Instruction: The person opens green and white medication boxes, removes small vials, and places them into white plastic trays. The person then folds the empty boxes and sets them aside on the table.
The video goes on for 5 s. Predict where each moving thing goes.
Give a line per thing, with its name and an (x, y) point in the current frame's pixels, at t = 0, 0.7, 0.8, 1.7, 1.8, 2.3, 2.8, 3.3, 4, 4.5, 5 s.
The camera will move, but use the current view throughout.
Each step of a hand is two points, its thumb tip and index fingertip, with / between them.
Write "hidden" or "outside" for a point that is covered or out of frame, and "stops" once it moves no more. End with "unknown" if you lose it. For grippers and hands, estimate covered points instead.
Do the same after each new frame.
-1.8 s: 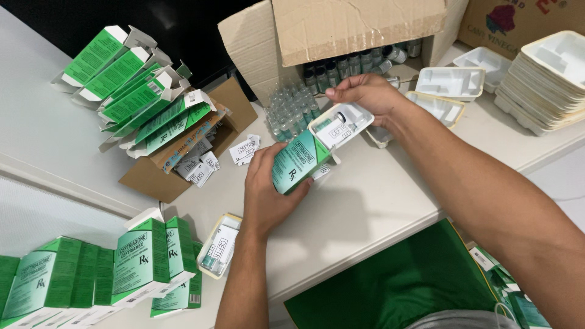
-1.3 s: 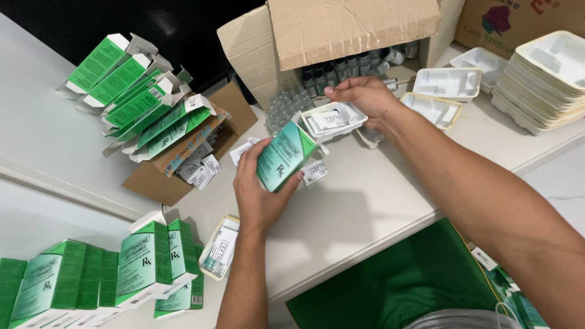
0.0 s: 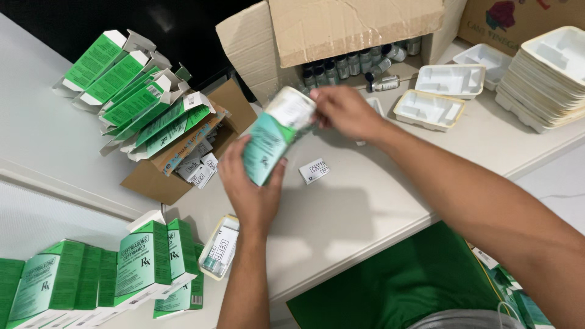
green and white ceftriaxone box: (266, 148) (254, 150) (257, 150) (258, 151) (270, 152) (288, 154) stops
filled white plastic tray: (291, 109) (267, 114) (270, 114) (272, 111) (287, 117) (311, 117) (302, 123) hidden hidden hidden hidden
small white printed paper slip: (314, 170) (304, 142) (302, 122) (311, 159) (311, 159) (311, 159) (311, 159) (311, 159) (311, 159) (311, 159) hidden
small white printed paper slip: (291, 111) (267, 115) (270, 115) (271, 114) (287, 119) (317, 113) (313, 115) (309, 118) hidden hidden hidden
left hand: (282, 164)/(248, 137) (272, 161)/(235, 142) (274, 161)/(238, 141) (275, 161)/(239, 140) (286, 166)/(252, 141) (297, 171)/(271, 143) (296, 171)/(272, 145) (296, 172)/(273, 146) stops
right hand: (309, 95)/(308, 111) (303, 160)/(303, 138) (296, 139)/(299, 114) (294, 132)/(294, 100) (296, 130)/(294, 94) (299, 123)/(300, 102) (303, 121)/(302, 113) (297, 124)/(305, 107) (299, 129)/(300, 116) (293, 137)/(300, 124) (294, 156)/(298, 125)

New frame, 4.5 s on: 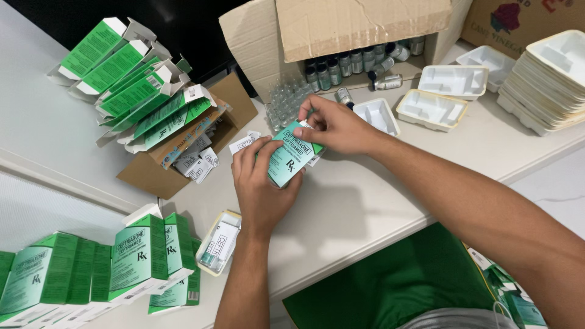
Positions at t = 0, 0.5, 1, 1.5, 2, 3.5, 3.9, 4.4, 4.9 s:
left hand: (299, 172)/(280, 144) (299, 174)/(281, 144) (299, 177)/(285, 148) (298, 175)/(285, 148) (300, 178)/(286, 149) (302, 182)/(290, 151) (302, 182)/(290, 152) (302, 182)/(290, 152) (306, 186)/(292, 152)
right hand: (296, 135)/(303, 122) (297, 153)/(301, 123) (300, 161)/(301, 129) (300, 160)/(302, 130) (300, 161)/(303, 131) (301, 165)/(304, 137) stops

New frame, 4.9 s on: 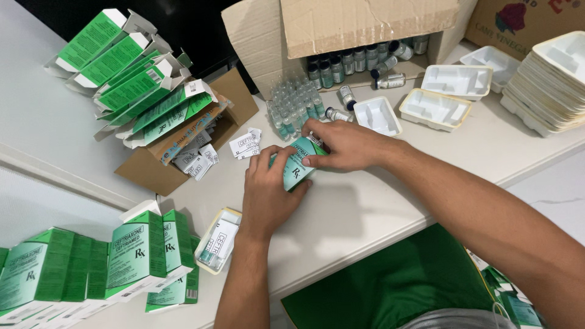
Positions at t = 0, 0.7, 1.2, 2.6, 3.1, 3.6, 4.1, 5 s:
green and white ceftriaxone box: (298, 163) (297, 163) (297, 163) (313, 182) (310, 177) (287, 157) (283, 144) (295, 128)
left hand: (307, 186)/(294, 151) (307, 186)/(293, 152) (308, 187)/(294, 152) (326, 201)/(301, 160) (323, 195)/(297, 162) (303, 174)/(267, 143) (301, 167)/(259, 133) (332, 190)/(270, 114)
right hand: (304, 164)/(308, 139) (303, 164)/(308, 140) (304, 164)/(309, 141) (314, 160)/(316, 144) (314, 143)/(317, 137) (314, 132)/(311, 118) (314, 137)/(301, 108) (314, 94)/(298, 85)

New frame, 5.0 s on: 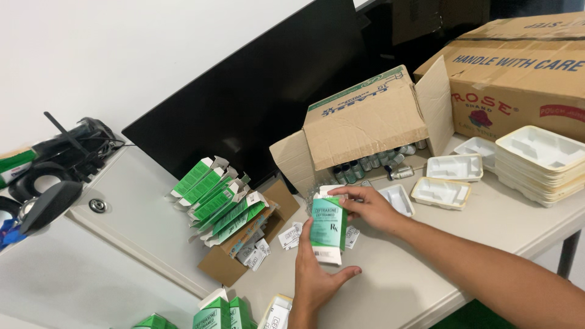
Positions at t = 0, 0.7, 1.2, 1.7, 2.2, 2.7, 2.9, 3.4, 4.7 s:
green and white ceftriaxone box: (328, 227) (313, 238) (323, 244) (331, 248) (334, 249) (335, 250) (337, 252) (338, 252) (329, 240)
left hand: (359, 271)/(310, 219) (300, 236)/(281, 235) (323, 241)/(294, 227) (310, 238)/(307, 227) (324, 241)/(301, 230) (326, 241)/(309, 235) (332, 243)/(314, 236) (334, 243)/(312, 229) (325, 239)/(310, 232)
right hand: (338, 201)/(327, 196) (331, 229)/(336, 235) (329, 229)/(317, 214) (329, 220)/(330, 206) (331, 218)/(330, 213) (334, 224)/(340, 216) (332, 221)/(341, 217) (332, 228)/(341, 223) (330, 220)/(328, 216)

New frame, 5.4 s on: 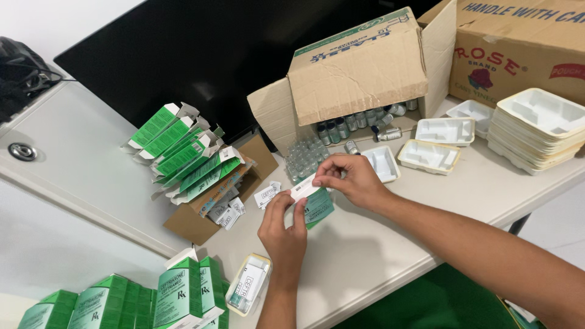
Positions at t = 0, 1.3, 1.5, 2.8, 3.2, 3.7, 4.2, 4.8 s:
green and white ceftriaxone box: (314, 203) (311, 198) (311, 200) (304, 198) (300, 197) (314, 201) (302, 203) (299, 198)
left hand: (303, 200)/(291, 200) (302, 203)/(295, 195) (304, 203)/(295, 194) (312, 206)/(293, 194) (279, 197)/(266, 187) (328, 221)/(282, 180) (315, 211)/(300, 191) (289, 200)/(304, 198)
right hand: (316, 182)/(318, 180) (314, 205)/(316, 185) (315, 199)/(317, 186) (315, 215)/(308, 193) (313, 208)/(309, 170) (317, 196)/(317, 172) (322, 169)/(320, 180) (358, 238)/(339, 217)

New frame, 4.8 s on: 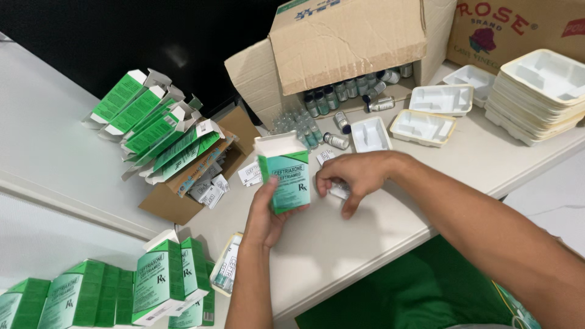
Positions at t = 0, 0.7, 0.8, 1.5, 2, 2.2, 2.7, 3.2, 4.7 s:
green and white ceftriaxone box: (285, 175) (282, 170) (286, 173) (294, 189) (297, 187) (290, 184) (287, 181) (290, 179) (286, 169)
small white printed paper slip: (339, 190) (338, 151) (332, 158) (333, 156) (326, 147) (316, 152) (319, 158) (315, 153) hidden
left hand: (274, 177)/(291, 175) (290, 187)/(277, 172) (295, 190)/(285, 176) (272, 177)/(268, 177) (270, 176)/(270, 179) (261, 174)/(264, 176) stops
right hand: (348, 217)/(328, 195) (317, 157)/(318, 150) (313, 172)/(309, 156) (319, 163)/(323, 165) (329, 157)/(320, 141) (320, 159)/(317, 137) (318, 157)/(311, 150) (313, 164)/(326, 148) (317, 165)/(304, 144)

